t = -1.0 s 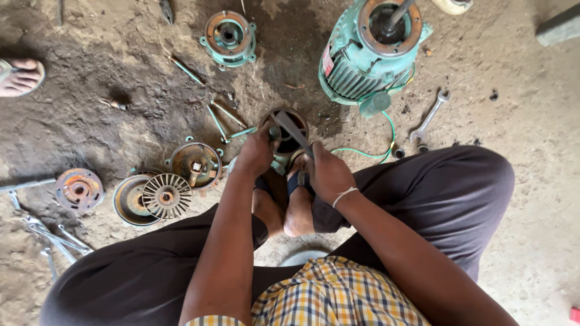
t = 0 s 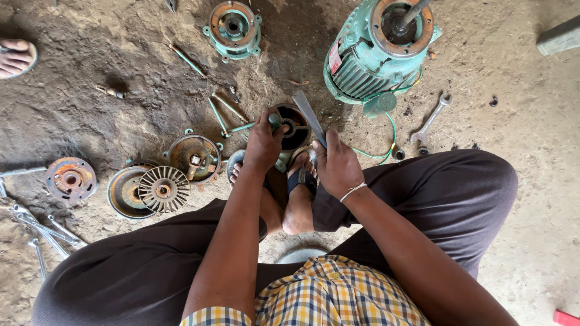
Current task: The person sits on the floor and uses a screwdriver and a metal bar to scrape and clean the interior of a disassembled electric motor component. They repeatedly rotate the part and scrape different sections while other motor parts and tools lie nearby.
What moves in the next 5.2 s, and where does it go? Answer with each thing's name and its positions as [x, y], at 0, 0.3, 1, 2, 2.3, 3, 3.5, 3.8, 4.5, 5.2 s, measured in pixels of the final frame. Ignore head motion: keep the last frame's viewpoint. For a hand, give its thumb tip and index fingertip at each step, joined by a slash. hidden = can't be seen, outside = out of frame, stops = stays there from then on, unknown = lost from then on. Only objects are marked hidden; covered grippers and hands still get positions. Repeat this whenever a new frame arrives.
green-handled screwdriver: [275, 122] [276, 123] [267, 124] [270, 120] [272, 121] [266, 118] [267, 120] [269, 120] [272, 108] [314, 132]
flat metal bar: [311, 120] [310, 118] [312, 120] [308, 121] [308, 119] [298, 117] [300, 112] [278, 116] [348, 109] [388, 136]
left hand: [285, 128]/[276, 112] [283, 129]/[278, 112] [277, 126]/[269, 116] [276, 124]/[271, 111] [278, 125]/[274, 113] [275, 124]/[268, 112] [276, 121]/[270, 113] [276, 120]/[270, 113] [277, 111]/[276, 104] [340, 152]/[343, 141]
right hand: [314, 145]/[329, 131] [314, 143]/[327, 132] [317, 142]/[331, 131] [315, 144]/[327, 132] [314, 142]/[327, 129] [310, 139]/[320, 131] [308, 133]/[320, 125] [295, 126]/[300, 117] [346, 133]/[358, 126] [377, 162]/[386, 163]

